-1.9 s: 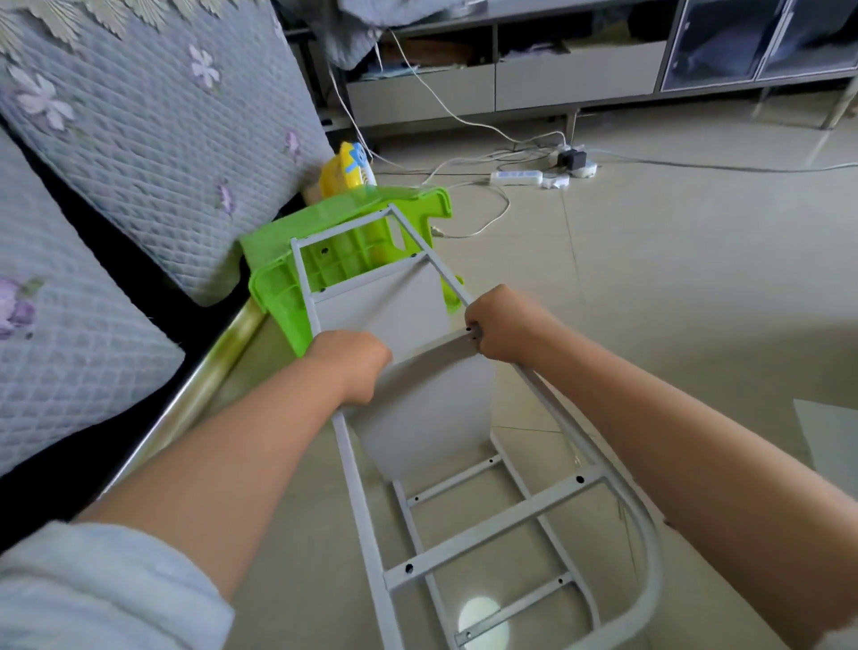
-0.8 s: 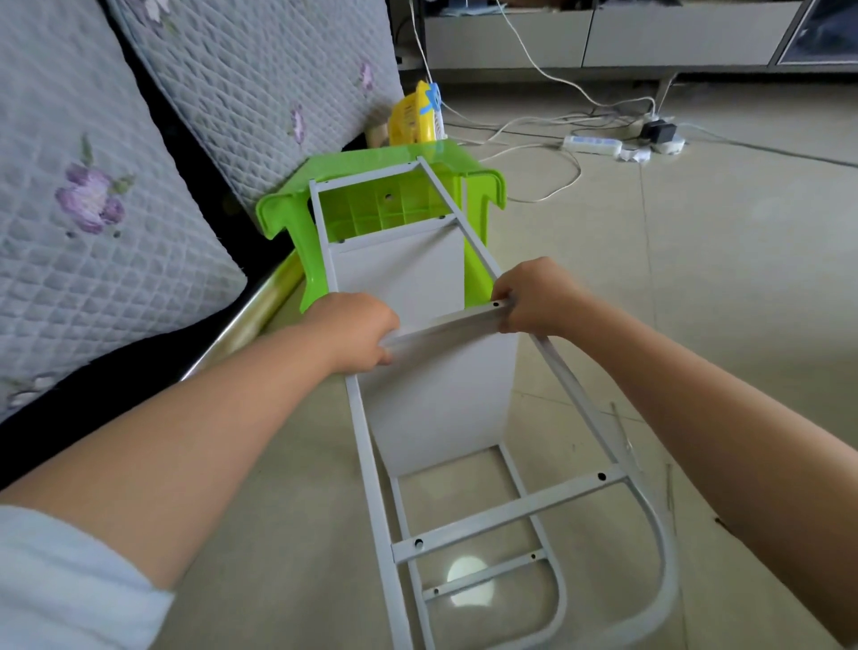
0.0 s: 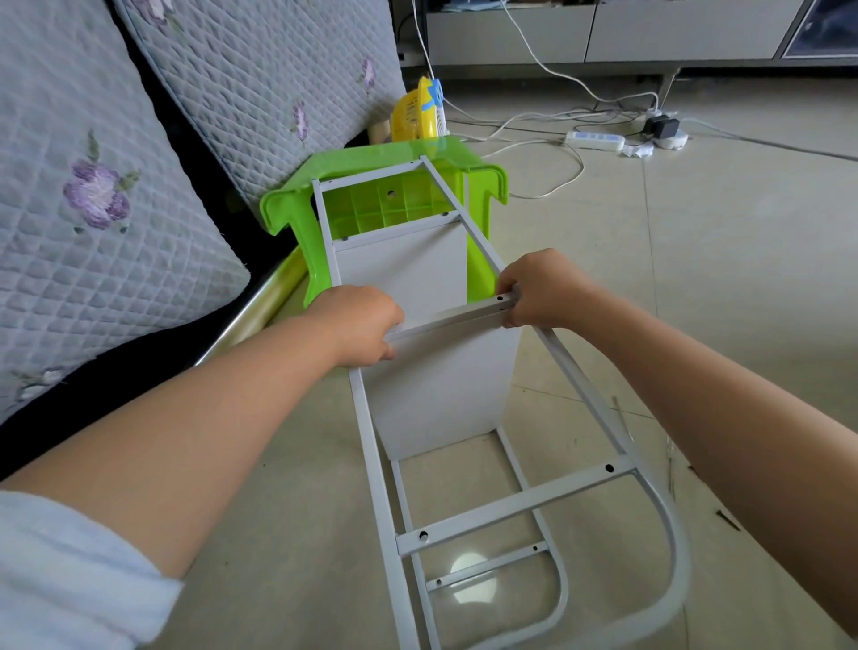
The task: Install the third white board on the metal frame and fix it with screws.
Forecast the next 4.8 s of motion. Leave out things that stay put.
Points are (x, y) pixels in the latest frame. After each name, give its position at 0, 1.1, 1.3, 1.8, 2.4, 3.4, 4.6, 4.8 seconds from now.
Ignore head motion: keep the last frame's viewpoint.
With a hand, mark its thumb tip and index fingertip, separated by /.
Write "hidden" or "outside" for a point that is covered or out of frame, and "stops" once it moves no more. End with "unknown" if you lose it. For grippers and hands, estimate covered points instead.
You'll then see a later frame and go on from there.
left hand: (400, 343)/(375, 330) (399, 346)/(376, 332) (399, 346)/(378, 331) (399, 346)/(376, 332) (397, 352)/(373, 346) (367, 349)/(356, 353) stops

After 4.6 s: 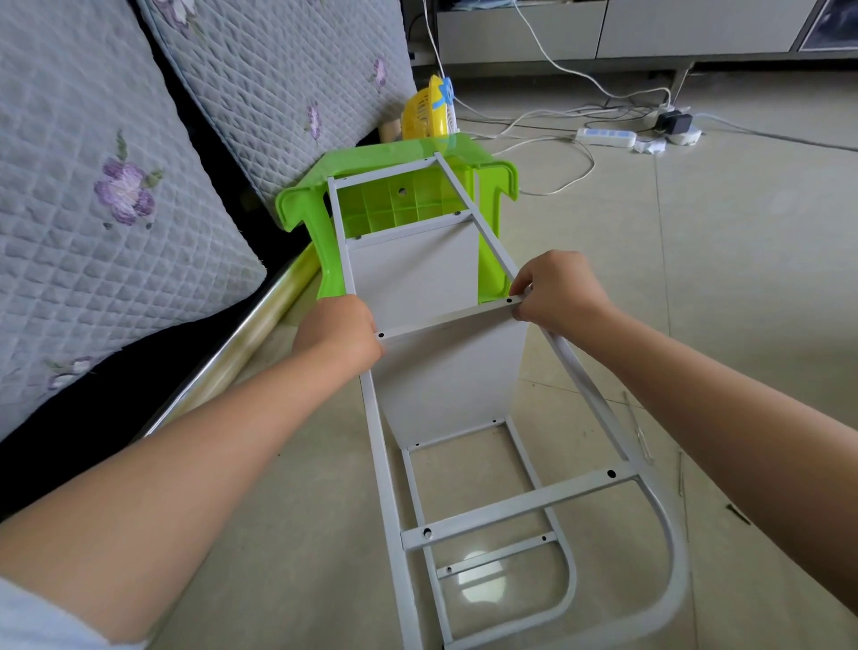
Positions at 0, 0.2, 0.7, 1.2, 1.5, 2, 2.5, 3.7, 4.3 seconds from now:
left hand: (380, 341)/(370, 347) (379, 341)/(369, 348) (379, 342)/(370, 352) (379, 342)/(368, 353) (380, 341)/(369, 353) (376, 339)/(369, 347) (386, 348)/(359, 355) (374, 353)/(356, 362) (373, 341)/(352, 352)
right hand: (526, 297)/(511, 292) (527, 297)/(512, 292) (529, 297)/(514, 292) (533, 297)/(514, 293) (532, 294)/(515, 291) (531, 293)/(514, 288) (528, 297)/(514, 294) (510, 310)/(510, 304) (511, 304)/(513, 300)

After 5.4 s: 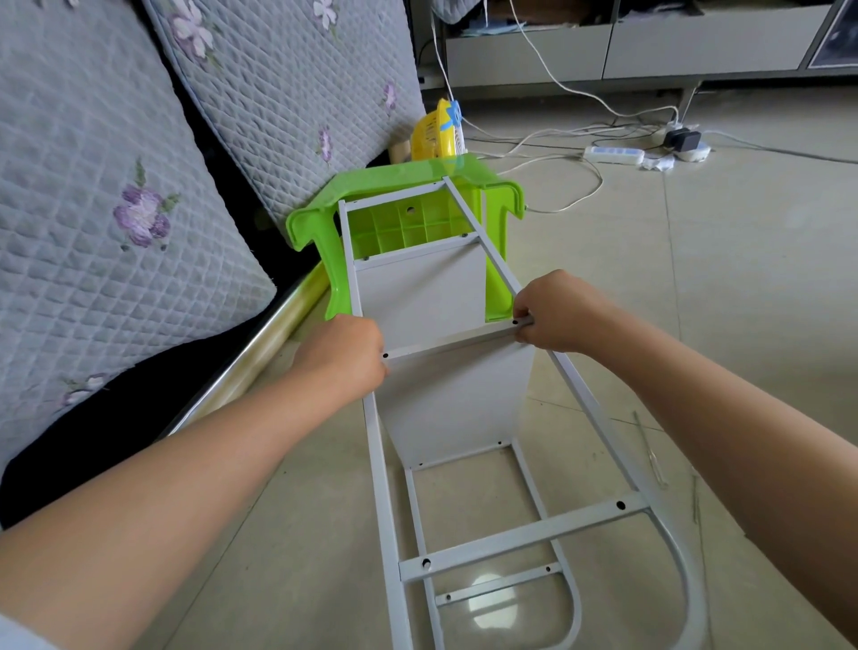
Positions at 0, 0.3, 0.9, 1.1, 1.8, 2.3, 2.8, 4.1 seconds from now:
white shelf board: (454, 398) (454, 399) (454, 400) (454, 402) (454, 404) (457, 401) (466, 402) (481, 408)
left hand: (383, 358)/(361, 367) (382, 357)/(360, 365) (378, 361)/(358, 369) (379, 364)/(356, 372) (380, 364)/(359, 371) (432, 354)/(407, 364) (490, 348)/(461, 321) (545, 308)/(516, 265)
right hand: (520, 318)/(518, 316) (519, 318)/(520, 316) (518, 320)/(516, 315) (520, 320)/(518, 315) (528, 318)/(526, 320) (526, 325)/(518, 323) (577, 318)/(551, 304) (721, 525)/(715, 519)

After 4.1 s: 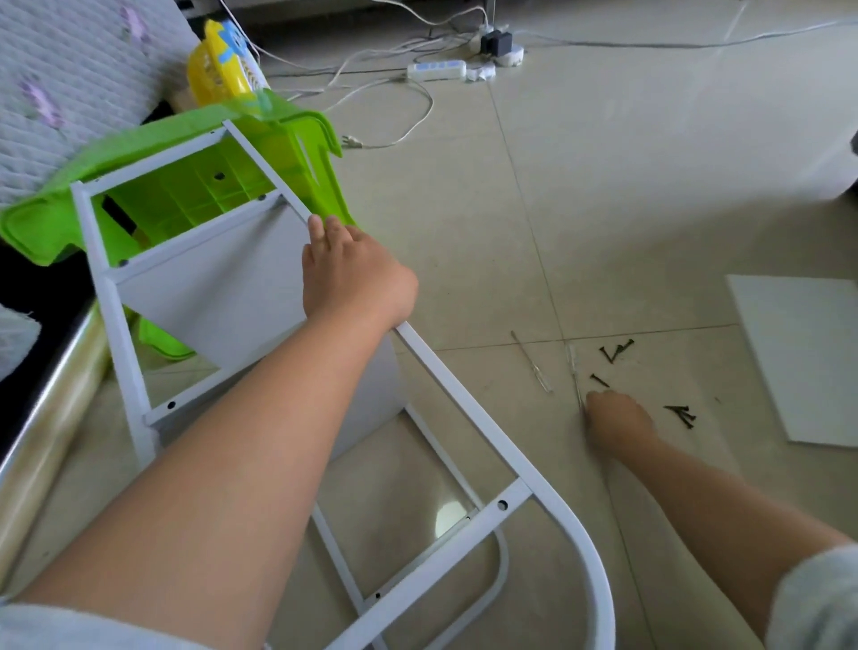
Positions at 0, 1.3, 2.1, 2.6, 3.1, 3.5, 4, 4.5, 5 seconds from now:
white metal frame: (308, 409) (307, 417) (317, 410) (304, 393) (299, 392) (301, 404) (297, 411) (306, 415) (308, 420)
white shelf board: (342, 395) (323, 401) (319, 405) (312, 398) (305, 401) (303, 402) (299, 410) (304, 411) (313, 410)
black screw: hidden (330, 282) (322, 319) (322, 299) (315, 294) (313, 296) (320, 296) (326, 296) (331, 293)
left hand: (377, 257)/(331, 212) (311, 327)/(285, 359) (216, 367)/(254, 323) (214, 361)/(257, 294) (206, 360)/(189, 369) (210, 354)/(194, 342) (212, 356)/(181, 309) (210, 362)/(180, 312) (220, 364)/(186, 314)
right hand: (603, 412)/(597, 406) (333, 268)/(333, 268) (342, 265)/(321, 257) (334, 255)/(314, 252) (330, 261)/(318, 272) (316, 272)/(323, 269) (304, 285)/(347, 277) (320, 270)/(315, 276) (307, 270)/(354, 278)

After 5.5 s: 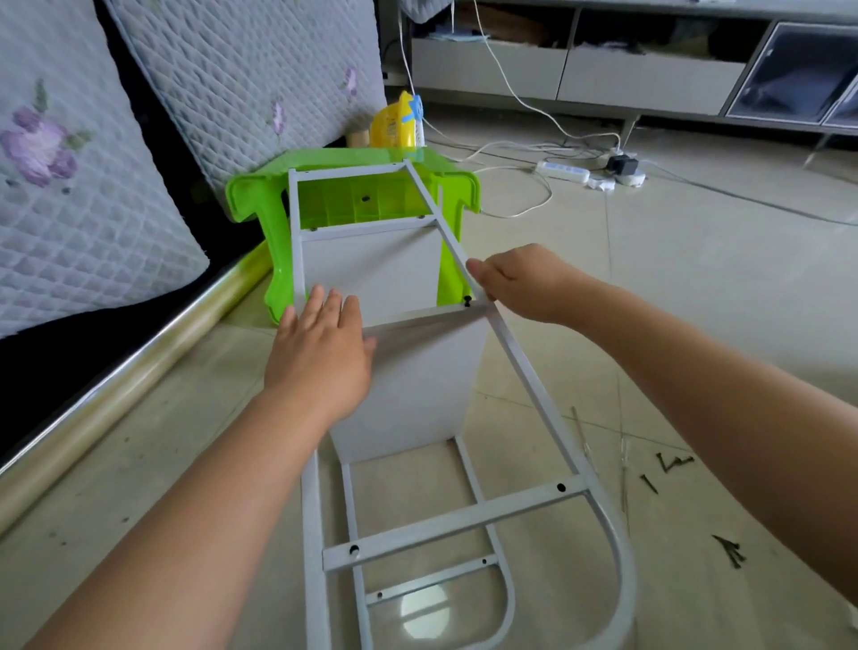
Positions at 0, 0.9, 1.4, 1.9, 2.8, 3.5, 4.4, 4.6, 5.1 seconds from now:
white shelf board: (406, 389) (431, 399) (425, 391) (426, 397) (408, 390) stops
clear-handled screwdriver: (581, 433) (585, 435) (567, 337) (535, 186) (508, 233) (487, 227) (475, 229) (471, 222) (466, 227)
left hand: (364, 327)/(347, 283) (456, 312)/(433, 261) (450, 309)/(432, 259) (447, 308)/(433, 277) (400, 317)/(392, 276) (400, 324)/(388, 274) stops
right hand: (466, 255)/(498, 291) (585, 457)/(582, 455) (571, 329)/(563, 331) (547, 136)/(549, 158) (525, 189)/(518, 205) (482, 186)/(497, 200) (455, 196)/(498, 213) (477, 197)/(470, 199) (453, 194)/(490, 209)

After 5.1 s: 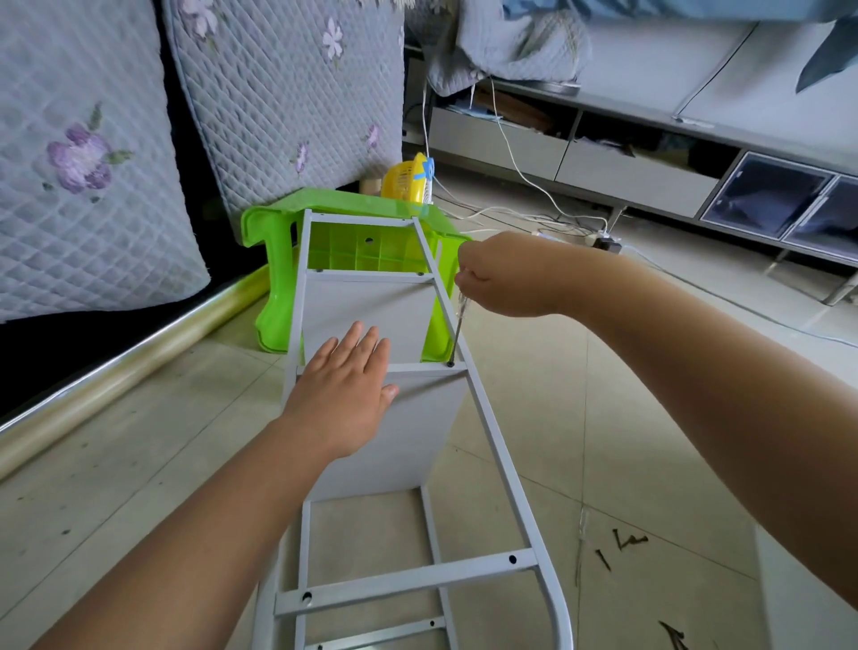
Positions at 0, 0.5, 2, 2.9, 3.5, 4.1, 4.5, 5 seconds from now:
white metal frame: (379, 426) (381, 429) (387, 423) (389, 445) stops
black screw: (450, 363) (453, 366) (453, 376) (457, 390) stops
clear-handled screwdriver: (463, 306) (477, 316) (465, 339) (467, 346) (465, 339) (461, 355) stops
left hand: (392, 372)/(383, 321) (393, 372)/(390, 326) (390, 379)/(386, 376) (393, 390)/(381, 384) (367, 379)/(369, 347) stops
right hand: (454, 266)/(484, 285) (453, 277)/(501, 291) (478, 304)/(488, 311) (469, 298)/(471, 305) (468, 291)/(476, 293) (447, 315)/(464, 314) (454, 313)/(465, 322) (470, 334)/(467, 332)

